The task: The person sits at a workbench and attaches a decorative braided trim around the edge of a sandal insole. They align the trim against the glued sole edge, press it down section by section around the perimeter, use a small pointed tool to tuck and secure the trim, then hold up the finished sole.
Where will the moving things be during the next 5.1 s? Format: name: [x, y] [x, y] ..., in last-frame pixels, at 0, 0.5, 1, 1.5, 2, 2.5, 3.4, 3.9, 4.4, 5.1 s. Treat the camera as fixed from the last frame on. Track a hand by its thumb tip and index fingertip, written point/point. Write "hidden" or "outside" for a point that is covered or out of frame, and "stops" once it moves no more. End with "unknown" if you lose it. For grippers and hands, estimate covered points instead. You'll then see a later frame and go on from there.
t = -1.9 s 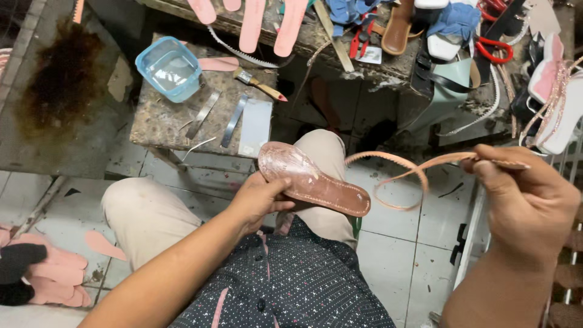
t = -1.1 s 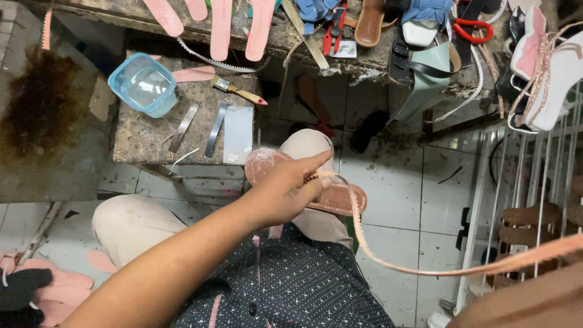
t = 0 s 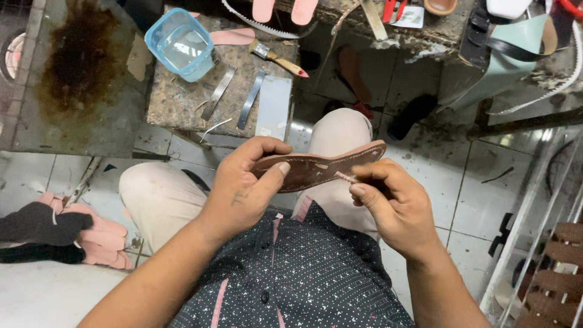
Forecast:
brown and pink sandal sole: [314, 169] [316, 160] [320, 157] [316, 151] [314, 153] [310, 159] [306, 162] [306, 165] [311, 168] [338, 164]
pink braided trim strip: [346, 178] [392, 193] [312, 167] [381, 170] [302, 165] [302, 166] [300, 163] [301, 166] [302, 174] [326, 179]
left hand: [279, 173]/[283, 157] [298, 188]/[298, 174] [299, 172]/[301, 153] [289, 167]/[294, 153] [289, 168]/[294, 154] [289, 172]/[294, 158] [285, 172]/[291, 158] [288, 176]/[294, 163] [298, 177]/[297, 169] [320, 186]/[318, 172]
right hand: [355, 193]/[352, 179] [314, 191]/[314, 176] [323, 168]/[324, 158] [312, 163]/[313, 154] [312, 168]/[311, 159] [311, 168]/[310, 160] [310, 166]/[310, 158] [309, 170]/[310, 161] [311, 179]/[311, 169] [333, 184]/[336, 176]

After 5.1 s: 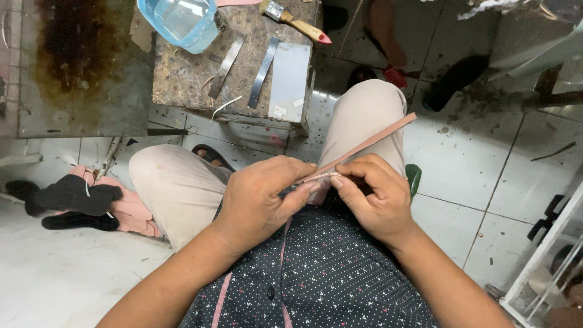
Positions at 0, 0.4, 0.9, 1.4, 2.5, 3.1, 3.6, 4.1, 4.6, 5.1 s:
brown and pink sandal sole: [342, 158] [343, 158] [344, 157] [349, 162] [358, 147] [354, 142] [354, 138] [355, 137] [358, 133] [361, 130]
pink braided trim strip: [326, 175] [327, 173] [328, 170] [349, 179] [357, 161] [362, 147] [366, 141] [368, 134] [373, 128] [382, 125]
left hand: [316, 187]/[314, 167] [318, 186]/[314, 168] [319, 183]/[315, 167] [327, 195]/[316, 186] [343, 172]/[331, 170] [342, 166]/[335, 158] [342, 160]/[335, 155] [349, 156]/[341, 151] [351, 152]/[350, 131] [358, 145]/[356, 137]
right hand: [336, 179]/[341, 170] [337, 177]/[343, 169] [336, 173]/[343, 167] [349, 184]/[364, 180] [353, 165]/[370, 164] [365, 151]/[389, 149] [374, 144]/[391, 132] [372, 137]/[391, 128] [380, 129]/[397, 119] [383, 131]/[402, 122]

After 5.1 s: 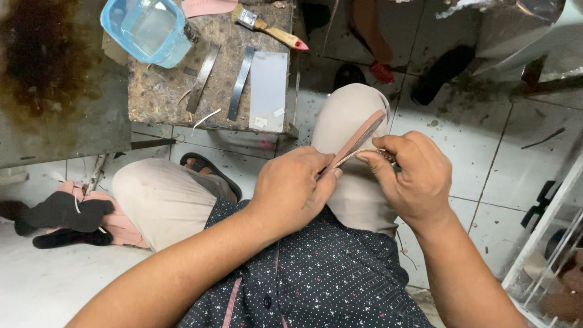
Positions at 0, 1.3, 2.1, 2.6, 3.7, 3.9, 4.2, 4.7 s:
brown and pink sandal sole: [339, 158] [355, 145] [359, 135] [363, 128] [280, 176] [227, 274] [109, 315] [146, 282]
pink braided trim strip: [359, 151] [369, 138] [375, 124] [380, 118] [307, 195] [278, 284] [186, 270] [220, 208]
left hand: [336, 173]/[335, 164] [359, 160]/[356, 139] [367, 142]/[363, 126] [375, 133]/[370, 113] [264, 213]/[311, 122] [215, 312]/[278, 218] outside/[142, 186] [85, 276]/[172, 173]
right hand: [361, 155]/[378, 147] [373, 141]/[389, 132] [384, 126]/[393, 116] [386, 121]/[396, 111] [360, 142]/[350, 126] [315, 113]/[315, 96] [286, 93]/[286, 73] [457, 44]/[458, 36]

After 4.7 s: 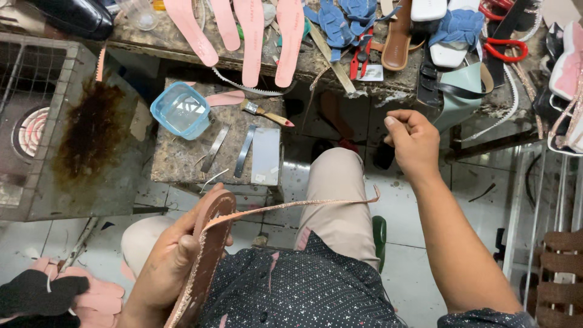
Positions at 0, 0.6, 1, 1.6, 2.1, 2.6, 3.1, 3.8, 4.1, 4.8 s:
brown and pink sandal sole: [204, 262] [226, 260] [214, 257] [213, 286] [206, 287] [204, 287] [206, 285] stops
pink braided trim strip: [255, 211] [270, 203] [258, 193] [259, 207] [251, 210] [252, 210] [249, 209] [249, 207] stops
red-handled pliers: [361, 55] [358, 38] [398, 73] [311, 190] [271, 204] [273, 201] [266, 207] [267, 204] [270, 197] [269, 199]
left hand: [185, 239]/[217, 195] [240, 218]/[251, 181] [227, 208]/[244, 178] [240, 218]/[254, 187] [240, 217]/[246, 186] [239, 216]/[249, 186] stops
right hand: [388, 118]/[389, 114] [343, 52]/[358, 41] [412, 70]/[402, 85] [310, 189]/[302, 179] [274, 213]/[268, 195] [272, 208]/[268, 190] stops

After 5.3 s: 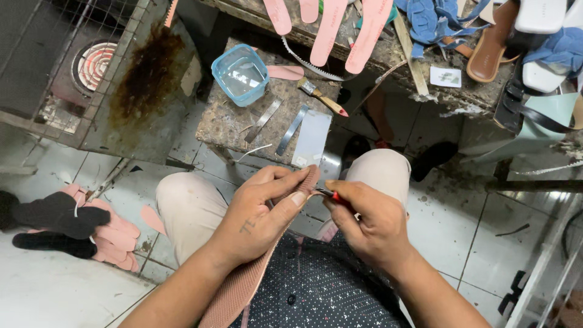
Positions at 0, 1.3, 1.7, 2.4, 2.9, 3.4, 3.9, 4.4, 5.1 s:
brown and pink sandal sole: [255, 261] [280, 232] [337, 235] [376, 200] [377, 200] [379, 199] [381, 199] [383, 197] [405, 206]
pink braided trim strip: [313, 194] [337, 183] [382, 204] [389, 201] [389, 199] [389, 199] [391, 199] [392, 198] [421, 205]
red-handled pliers: [333, 196] [467, 59] stops
left hand: [302, 197]/[311, 171] [317, 186]/[333, 166] [370, 203]/[386, 193] [382, 214]/[381, 194] [384, 211]/[381, 196] [386, 210]/[382, 198] [388, 208]/[382, 199] [392, 204]/[389, 193] [416, 214]/[412, 199]
right hand: [332, 199]/[332, 180] [347, 197]/[353, 174] [392, 211]/[395, 205] [400, 206]/[397, 203] [397, 203]/[396, 202] [399, 203]/[397, 202] [399, 203]/[397, 202] [398, 203]/[396, 202] [432, 210]/[425, 207]

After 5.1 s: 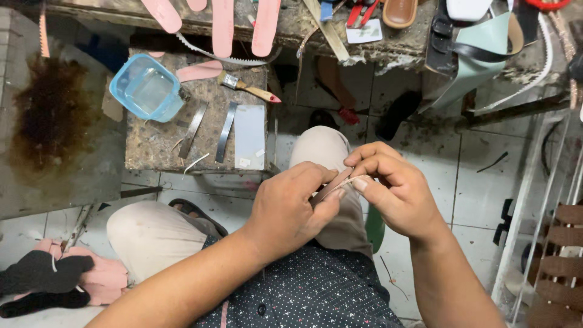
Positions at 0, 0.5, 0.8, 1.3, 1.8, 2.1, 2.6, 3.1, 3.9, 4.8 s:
brown and pink sandal sole: [331, 187] [326, 195] [325, 194] [323, 197] [322, 199] [322, 200] [363, 192] [350, 181] [334, 185] [320, 196]
pink braided trim strip: [347, 181] [340, 193] [339, 192] [336, 193] [336, 196] [336, 197] [377, 199] [367, 191] [346, 187] [333, 195]
left hand: [339, 195]/[333, 180] [332, 207]/[328, 192] [332, 209]/[326, 192] [329, 208]/[322, 194] [331, 209]/[324, 190] [329, 210]/[326, 192] [361, 219]/[355, 188] [353, 214]/[346, 179] [335, 217]/[329, 190] [323, 221]/[314, 197]
right hand: [361, 183]/[356, 181] [354, 195]/[346, 191] [352, 193]/[347, 189] [348, 195]/[346, 191] [349, 199]/[346, 195] [348, 199]/[345, 197] [400, 206]/[395, 189] [390, 195]/[385, 187] [362, 187]/[362, 177] [348, 195]/[348, 186]

